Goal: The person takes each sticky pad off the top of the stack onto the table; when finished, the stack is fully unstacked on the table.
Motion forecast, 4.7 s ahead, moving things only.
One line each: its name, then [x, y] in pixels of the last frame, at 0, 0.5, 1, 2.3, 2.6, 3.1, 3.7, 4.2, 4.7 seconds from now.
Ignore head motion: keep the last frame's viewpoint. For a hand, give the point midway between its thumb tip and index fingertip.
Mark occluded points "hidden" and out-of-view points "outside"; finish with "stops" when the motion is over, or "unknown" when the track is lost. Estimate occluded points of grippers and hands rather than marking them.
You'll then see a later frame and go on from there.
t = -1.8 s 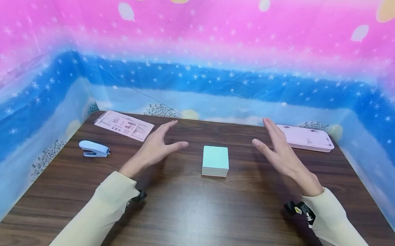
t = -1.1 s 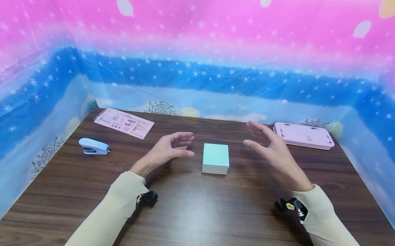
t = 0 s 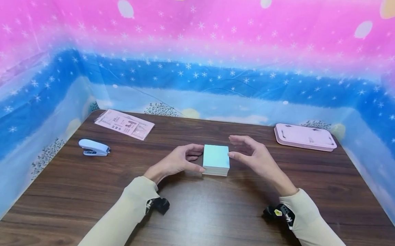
mint green sticky pad: [216, 156] [216, 156] [216, 156] [216, 156] [216, 156] [217, 155] [221, 147] [224, 131] [220, 118]
right hand: [225, 144] [222, 149] [221, 153] [222, 156] [222, 155] [222, 153] [226, 145] [229, 130] [224, 118]

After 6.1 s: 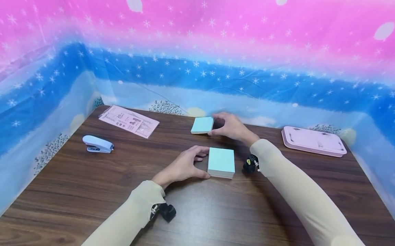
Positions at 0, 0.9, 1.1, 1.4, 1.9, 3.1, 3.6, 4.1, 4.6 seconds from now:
right hand: [206, 124] [201, 127] [204, 126] [211, 123] [219, 127] [228, 151] [228, 157] stops

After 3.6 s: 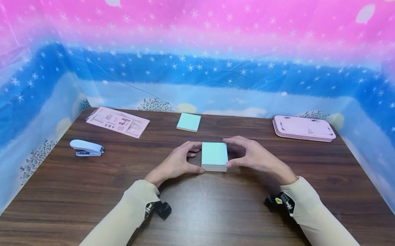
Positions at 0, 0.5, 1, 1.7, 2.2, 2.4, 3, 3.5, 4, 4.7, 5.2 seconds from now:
light blue sticky pad: [214, 154] [214, 154] [215, 154] [215, 154] [215, 153] [215, 153] [217, 150] [219, 146] [219, 133] [218, 125] [216, 127]
right hand: [220, 151] [220, 153] [220, 152] [220, 152] [220, 151] [220, 151] [221, 149] [223, 145] [223, 133] [221, 124] [218, 126]

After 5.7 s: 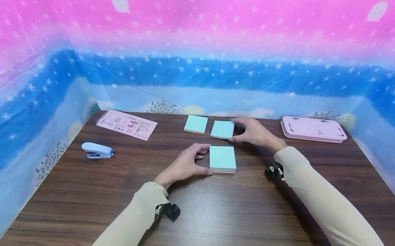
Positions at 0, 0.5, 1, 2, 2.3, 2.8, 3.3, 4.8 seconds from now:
right hand: [225, 129] [225, 130] [227, 127] [231, 137] [230, 141] [229, 146] [226, 153] [226, 156]

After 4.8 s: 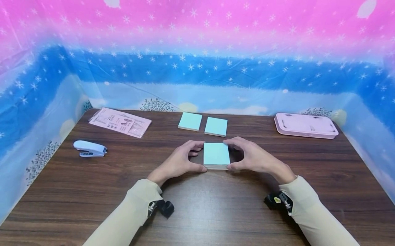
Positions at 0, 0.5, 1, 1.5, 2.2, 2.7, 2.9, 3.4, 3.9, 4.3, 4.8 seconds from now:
light blue sticky pad: [217, 154] [217, 154] [217, 153] [222, 149] [235, 134] [240, 131] [243, 131] [242, 134] stops
right hand: [220, 153] [221, 152] [222, 151] [226, 147] [239, 135] [244, 130] [245, 131] [245, 134] stops

